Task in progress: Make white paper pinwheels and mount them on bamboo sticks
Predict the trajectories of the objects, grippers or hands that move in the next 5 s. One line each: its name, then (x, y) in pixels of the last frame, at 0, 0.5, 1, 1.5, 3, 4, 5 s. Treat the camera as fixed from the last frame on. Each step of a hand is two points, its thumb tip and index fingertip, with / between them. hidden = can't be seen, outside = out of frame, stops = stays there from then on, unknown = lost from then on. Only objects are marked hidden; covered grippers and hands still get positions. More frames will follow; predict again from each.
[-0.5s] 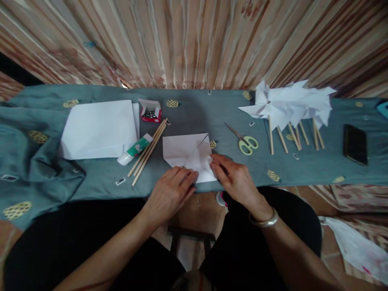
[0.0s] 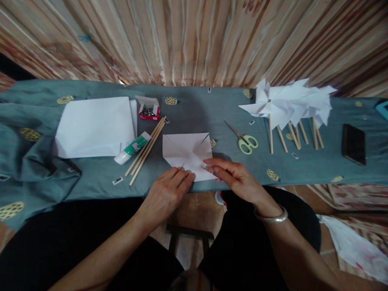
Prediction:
left hand: (189, 185)/(194, 177) (188, 186)/(196, 173) (189, 188)/(197, 181) (189, 189)/(196, 180) (189, 187)/(195, 179) (190, 186)/(195, 181) (184, 178)/(189, 169)
right hand: (213, 170)/(203, 165) (202, 168)/(197, 169) (199, 167)/(193, 164) (198, 167)/(191, 167) (195, 168)/(187, 169) (194, 169)/(184, 162) (217, 169)/(216, 175)

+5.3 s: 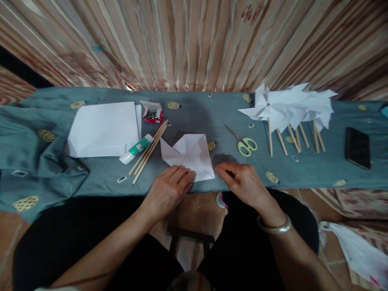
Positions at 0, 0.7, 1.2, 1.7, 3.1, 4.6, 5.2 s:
left hand: (192, 183)/(195, 175) (186, 190)/(190, 186) (186, 192)/(193, 181) (187, 192)/(192, 186) (187, 192)/(192, 186) (186, 190)/(190, 189) (185, 185)/(188, 186)
right hand: (217, 170)/(213, 175) (201, 179)/(195, 174) (195, 172)/(193, 173) (193, 171)/(191, 172) (194, 167)/(191, 168) (192, 173)/(185, 168) (209, 159)/(194, 150)

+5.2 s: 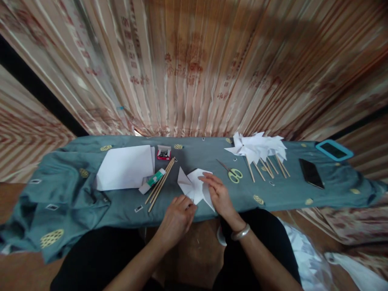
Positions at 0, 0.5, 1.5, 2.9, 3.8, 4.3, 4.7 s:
left hand: (194, 211)/(196, 212) (175, 192)/(181, 188) (201, 209)/(204, 207) (198, 209)/(203, 205) stops
right hand: (210, 187)/(199, 180) (210, 181)/(206, 175) (223, 199)/(220, 199) (205, 195)/(201, 192) stops

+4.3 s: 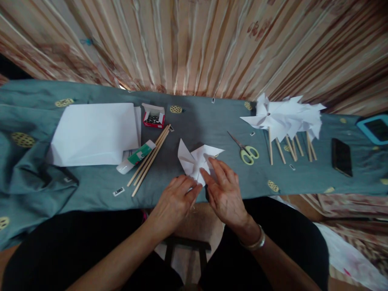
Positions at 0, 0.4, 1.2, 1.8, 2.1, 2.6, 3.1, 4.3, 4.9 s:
white paper pinwheel: (198, 163) (197, 163) (197, 163) (194, 165) (193, 165) (196, 166) (195, 165) (195, 168) (209, 170)
left hand: (198, 193)/(202, 188) (198, 193)/(202, 188) (195, 193)/(202, 188) (164, 176)/(172, 168) (159, 177)/(168, 169) (163, 169)/(171, 163) (165, 166)/(172, 160) (175, 178)/(164, 151) (205, 187)/(197, 164)
right hand: (209, 183)/(200, 171) (208, 182)/(200, 170) (203, 178)/(195, 170) (202, 176)/(194, 172) (203, 176)/(194, 170) (209, 173)/(198, 168) (211, 167)/(205, 163) (209, 168)/(214, 152) (230, 167)/(230, 150)

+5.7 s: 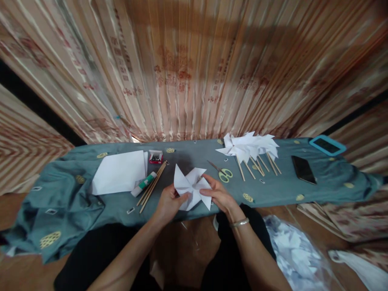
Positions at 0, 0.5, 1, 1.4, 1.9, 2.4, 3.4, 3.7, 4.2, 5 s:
white paper pinwheel: (193, 188) (195, 191) (195, 192) (195, 192) (197, 197) (193, 192) (183, 182) (139, 168) (104, 167) (94, 168)
left hand: (192, 194)/(190, 188) (193, 198)/(193, 190) (196, 202)/(196, 196) (198, 207)/(197, 202) (198, 210)/(198, 205) (194, 201)/(193, 199) (181, 184)/(177, 180) (143, 169)/(137, 165) (106, 171)/(99, 168) (94, 171)/(92, 167)
right hand: (200, 192)/(197, 177) (197, 194)/(197, 180) (196, 195)/(197, 182) (196, 195)/(197, 183) (195, 198)/(197, 187) (198, 191)/(196, 184) (200, 191)/(197, 182) (199, 190)/(197, 186) (174, 184)/(169, 183) (157, 162)/(158, 163)

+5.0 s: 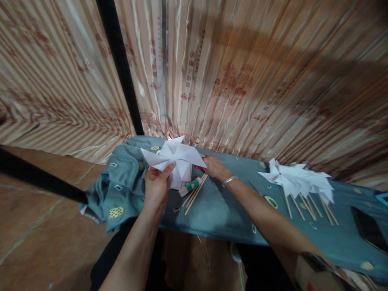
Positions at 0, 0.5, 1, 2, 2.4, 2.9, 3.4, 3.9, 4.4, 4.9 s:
white paper pinwheel: (173, 160) (176, 160) (183, 160) (229, 181) (232, 186) (236, 189) (243, 201) (239, 200) (236, 202) (234, 193)
small metal thumbtack: hidden hidden hidden (249, 196) (246, 199) (253, 193) hidden hidden hidden (266, 192)
left hand: (176, 163)/(168, 158) (179, 163)/(170, 158) (186, 163)/(177, 157) (233, 183)/(223, 180) (235, 189)/(226, 185) (239, 193)/(231, 187) (252, 207)/(240, 197) (251, 211)/(239, 198) (246, 213)/(233, 199) (239, 198)/(228, 188)
right hand: (203, 166)/(201, 166) (203, 167)/(200, 167) (210, 168)/(207, 169) (250, 200)/(245, 199) (249, 202)/(243, 201) (255, 198)/(251, 194) (246, 202)/(244, 192) (242, 203)/(245, 191) (241, 204)/(243, 193) (267, 196)/(262, 191)

